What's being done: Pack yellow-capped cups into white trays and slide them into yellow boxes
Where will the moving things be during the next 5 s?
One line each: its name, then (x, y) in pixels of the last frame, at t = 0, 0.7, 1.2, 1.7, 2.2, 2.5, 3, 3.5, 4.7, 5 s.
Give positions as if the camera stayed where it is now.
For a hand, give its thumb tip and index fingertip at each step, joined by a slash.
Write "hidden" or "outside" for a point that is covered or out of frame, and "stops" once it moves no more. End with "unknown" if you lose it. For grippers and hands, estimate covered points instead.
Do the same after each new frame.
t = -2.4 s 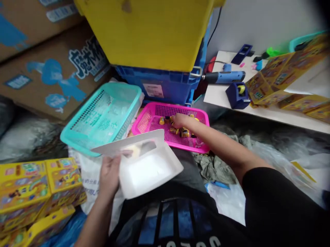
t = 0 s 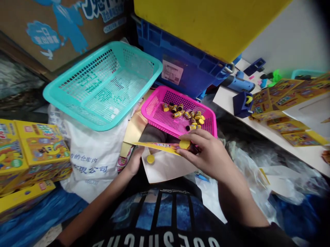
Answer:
yellow window box with white interior: (162, 159) (168, 157) (162, 159) (162, 157) (165, 159) (166, 160) (165, 156) (162, 157) (159, 155) (154, 158)
yellow-capped cup: (151, 159) (152, 161) (146, 161) (148, 160) (148, 164) (147, 163) (148, 161) (145, 164) (141, 162) (138, 163)
yellow-capped cup: (186, 145) (160, 158) (154, 159) (155, 159) (157, 162) (155, 163) (156, 159) (153, 163) (150, 160) (146, 161)
yellow-capped cup: hidden hidden hidden (188, 104) (172, 140) (162, 160) (163, 156) (161, 159) (157, 156) (153, 157)
yellow-capped cup: hidden hidden hidden hidden hidden hidden (196, 117) hidden (165, 155) (161, 155)
left hand: (144, 144)/(154, 146) (144, 148)/(158, 148) (140, 142)/(154, 145) (143, 141)/(155, 142) (144, 146)/(158, 147) (142, 145)/(157, 147) (143, 142)/(157, 144) (141, 144)/(155, 147) (135, 143)/(153, 144) (131, 144)/(147, 147)
right hand: (185, 147)/(183, 138) (163, 162)/(161, 155) (177, 111)/(175, 112) (186, 109)/(184, 103) (163, 164)/(154, 163) (195, 113)/(191, 114) (191, 126)/(187, 116) (167, 158)/(162, 156) (171, 151)/(171, 151) (174, 134)/(175, 135)

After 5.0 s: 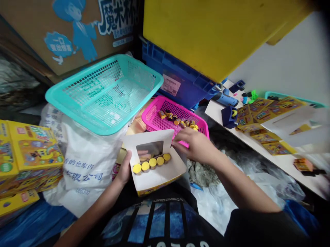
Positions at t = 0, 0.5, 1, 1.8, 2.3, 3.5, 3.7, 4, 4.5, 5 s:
yellow window box with white interior: (154, 163) (145, 156) (153, 159) (153, 160) (153, 158) (151, 158) (151, 159) (147, 159) (144, 154) (144, 156)
yellow-capped cup: (137, 169) (130, 161) (138, 166) (138, 163) (136, 163) (136, 166) (135, 167) (131, 166) (129, 161) (132, 163)
yellow-capped cup: (145, 166) (139, 158) (146, 164) (146, 161) (144, 160) (143, 162) (142, 162) (139, 162) (137, 157) (140, 159)
yellow-capped cup: (153, 163) (146, 153) (154, 160) (154, 157) (151, 156) (150, 158) (150, 158) (146, 158) (144, 153) (144, 153)
yellow-capped cup: (160, 161) (153, 150) (156, 152) (161, 155) (159, 154) (157, 156) (157, 156) (154, 155) (152, 150) (151, 150)
yellow-capped cup: (167, 157) (160, 146) (163, 148) (168, 151) (166, 150) (164, 152) (164, 154) (160, 151) (158, 146) (158, 146)
yellow-capped cup: hidden hidden (163, 168) (141, 171) (140, 170) (140, 173) (137, 176) (134, 175) (132, 169) (135, 172)
yellow-capped cup: hidden hidden hidden hidden (175, 116) hidden hidden (143, 170) (141, 164) (143, 167)
left hand: (131, 149)/(146, 153) (120, 145)/(137, 145) (132, 149)/(147, 151) (131, 147)/(146, 148) (128, 146)/(143, 149) (129, 149)/(147, 150) (130, 149)/(147, 150) (122, 149)/(139, 151) (118, 145)/(135, 147) (121, 147)/(139, 147)
right hand: (174, 139)/(174, 141) (174, 116)/(174, 113) (167, 173)/(155, 170) (164, 110)/(166, 110) (171, 108)/(171, 115) (149, 167)/(146, 169) (145, 176)/(144, 175) (165, 154)/(166, 156) unknown

